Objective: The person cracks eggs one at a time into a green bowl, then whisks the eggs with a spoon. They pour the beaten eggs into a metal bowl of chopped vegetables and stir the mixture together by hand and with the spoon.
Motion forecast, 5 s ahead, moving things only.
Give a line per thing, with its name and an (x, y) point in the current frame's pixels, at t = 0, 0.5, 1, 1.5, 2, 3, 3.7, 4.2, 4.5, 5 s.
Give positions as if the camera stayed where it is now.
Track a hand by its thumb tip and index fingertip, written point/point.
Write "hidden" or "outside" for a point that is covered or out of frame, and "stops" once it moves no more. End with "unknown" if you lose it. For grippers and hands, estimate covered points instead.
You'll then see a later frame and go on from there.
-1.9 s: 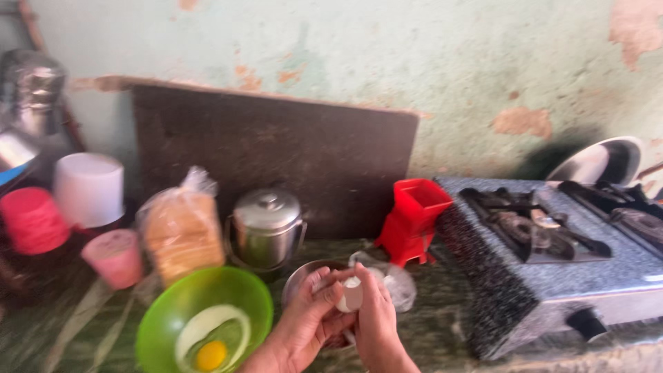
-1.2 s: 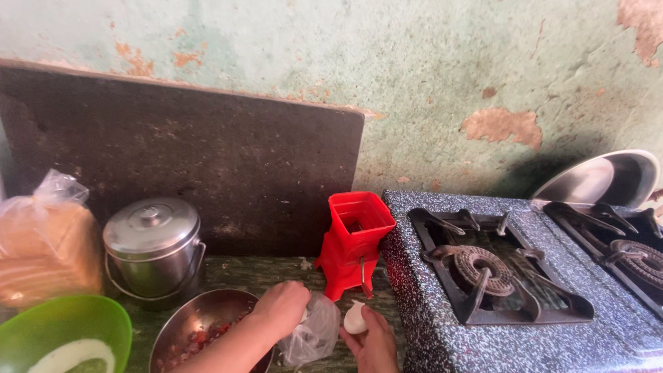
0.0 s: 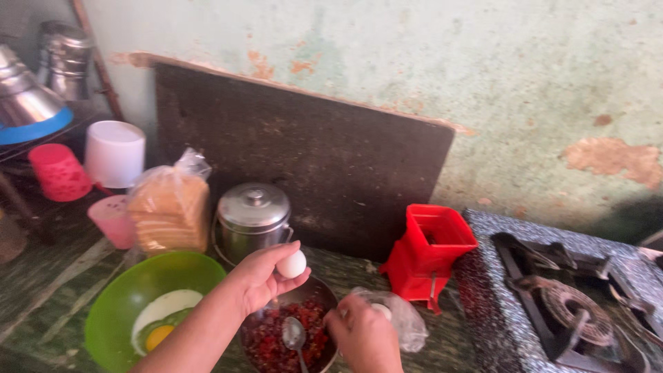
metal spoon: (297, 347) (233, 329) (151, 306) (121, 274) (54, 292) (187, 348) outside stops
white egg: (291, 263) (189, 300) (159, 316) (167, 306) (172, 304) (169, 306) (172, 305) (179, 292) (180, 292) (158, 273)
left hand: (295, 241)/(296, 249) (184, 294)/(198, 288) (147, 300)/(163, 301) (156, 297)/(173, 295) (163, 294)/(182, 292) (164, 295)/(180, 296) (174, 302)/(187, 293) (175, 294)/(187, 284) (174, 294)/(189, 282) (150, 290)/(168, 267)
right hand: (333, 323)/(347, 315) (352, 361)/(349, 345) (193, 345)/(202, 318) (185, 330)/(197, 305) (168, 330)/(184, 304) (288, 348)/(298, 347) (152, 320)/(175, 286) (168, 305)/(182, 281) (173, 304)/(184, 282) (179, 296)/(178, 270)

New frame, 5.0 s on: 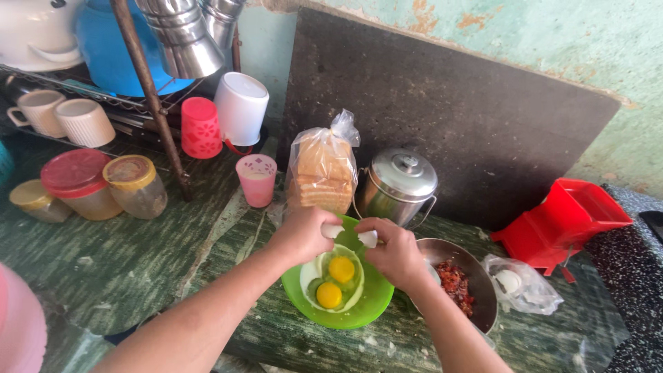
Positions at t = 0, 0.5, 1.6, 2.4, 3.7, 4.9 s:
white egg: (331, 230) (318, 254) (330, 262) (322, 256) (336, 263) (314, 260)
white eggshell half: (368, 238) (368, 256) (359, 241) (362, 236) (371, 240) (412, 251)
left hand: (330, 246)/(338, 225) (314, 267)/(328, 253) (318, 270)/(349, 237) (316, 268)/(336, 230) (335, 274)/(358, 234) (318, 274)/(325, 239)
right hand: (367, 252)/(359, 228) (371, 267)/(364, 242) (352, 244)/(352, 233) (355, 239)/(363, 217) (359, 252)/(366, 229) (395, 261)/(405, 244)

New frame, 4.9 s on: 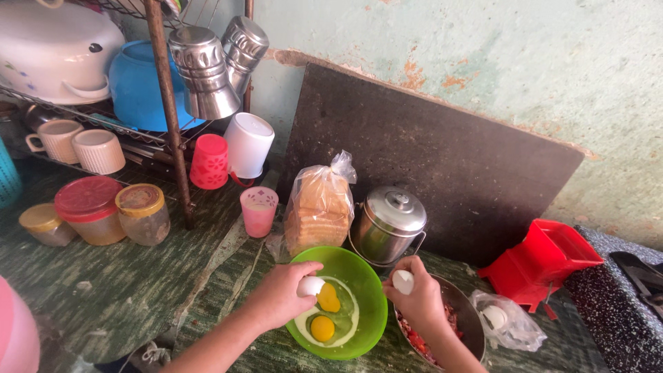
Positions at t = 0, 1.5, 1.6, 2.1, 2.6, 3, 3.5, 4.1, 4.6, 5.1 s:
white egg: (310, 286) (322, 289) (325, 288) (332, 288) (333, 286) (336, 285) (341, 286) (340, 283) (343, 274) (343, 262)
white eggshell half: (403, 281) (418, 316) (413, 304) (392, 293) (382, 294) (458, 290) (482, 321) (490, 324) stops
left hand: (313, 300)/(321, 266) (327, 302)/(332, 269) (333, 300)/(336, 271) (338, 300)/(338, 274) (340, 299)/(340, 272) (340, 296)/(342, 268) (341, 286)/(346, 274) (335, 271)/(350, 268) (340, 254)/(352, 259) (341, 251)/(353, 249)
right hand: (386, 290)/(396, 274) (408, 320)/(406, 294) (394, 303)/(403, 285) (404, 279)/(382, 280) (390, 288)/(374, 280) (460, 300)/(460, 282) (484, 291)/(486, 271) (340, 272)/(355, 270) (351, 267)/(358, 264) (350, 258)/(366, 259)

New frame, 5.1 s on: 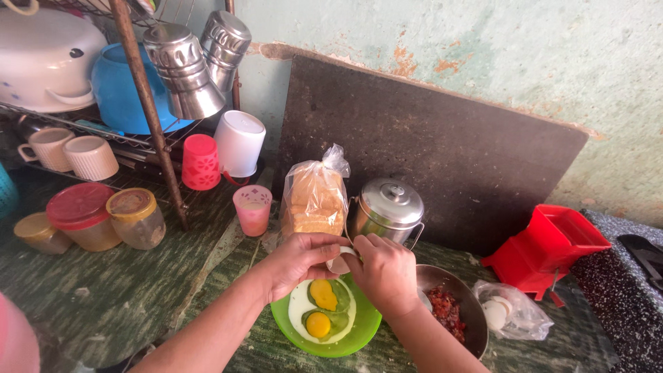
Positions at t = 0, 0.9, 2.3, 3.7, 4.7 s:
white egg: (340, 260) (348, 233) (349, 242) (302, 257) (391, 305)
left hand: (337, 249)/(349, 246) (344, 230)/(353, 220) (348, 255)/(350, 234) (304, 256)/(305, 240) (379, 290)/(379, 281)
right hand: (346, 255)/(363, 256) (340, 268)/(367, 266) (352, 243)/(361, 240) (355, 300)/(371, 259) (373, 315)/(387, 280)

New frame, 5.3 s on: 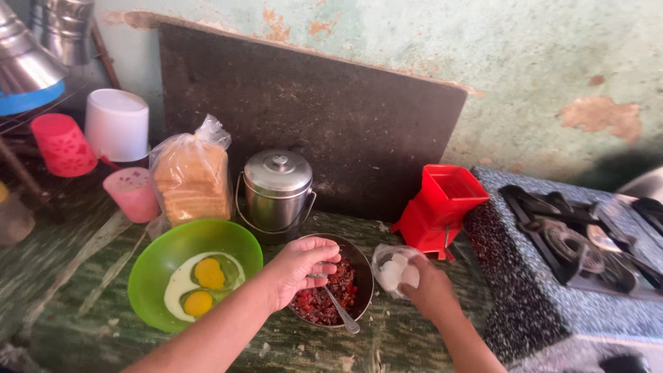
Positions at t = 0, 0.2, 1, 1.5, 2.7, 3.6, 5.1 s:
green plastic bowl: (196, 276) (196, 276) (196, 276) (210, 285) (205, 274) (208, 275) (207, 280)
metal spoon: (336, 303) (336, 303) (261, 292) (217, 287) (229, 308) (238, 312) (223, 325)
white egg: (410, 276) (419, 280) hidden hidden (396, 290) stops
left hand: (335, 248)/(337, 249) (325, 242)/(326, 244) (206, 244)/(211, 241) (181, 270)/(188, 258) (179, 265)/(183, 236) (180, 274)/(178, 239) (168, 281)/(174, 242)
right hand: (401, 288)/(410, 262) (409, 292)/(416, 264) (370, 282)/(366, 273) (263, 285)/(267, 278) (268, 313)/(266, 307) (276, 317)/(272, 310) (260, 328)/(257, 321)

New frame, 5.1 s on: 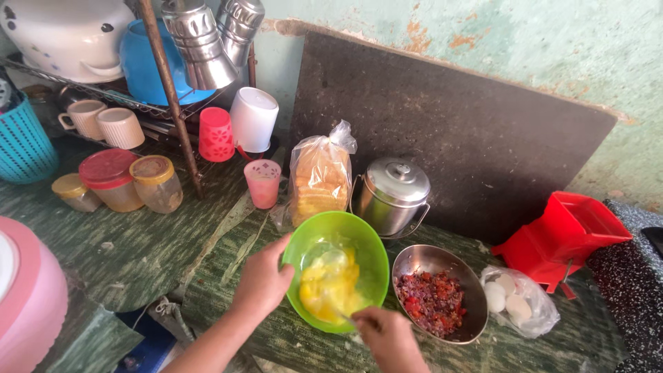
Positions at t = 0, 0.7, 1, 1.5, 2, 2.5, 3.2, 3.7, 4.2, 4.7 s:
metal spoon: (343, 315) (351, 307) (365, 289) (349, 307) (339, 307) (349, 283) (378, 266) (380, 272) (366, 288) (359, 300)
left hand: (290, 266)/(293, 230) (291, 264)/(290, 231) (289, 262)/(288, 229) (290, 262)/(287, 230) (290, 265)/(286, 234) (294, 297)/(289, 306) (303, 282)/(299, 289) (295, 266)/(301, 244) (289, 263)/(294, 236) (289, 260)/(291, 231)
right hand: (361, 321)/(356, 314) (364, 315)/(357, 310) (377, 302)/(374, 297) (364, 320)/(356, 313) (360, 316)/(351, 310) (370, 291)/(369, 283) (405, 288)/(393, 272) (398, 289)/(394, 282) (384, 304)/(379, 296) (372, 315)/(363, 310)

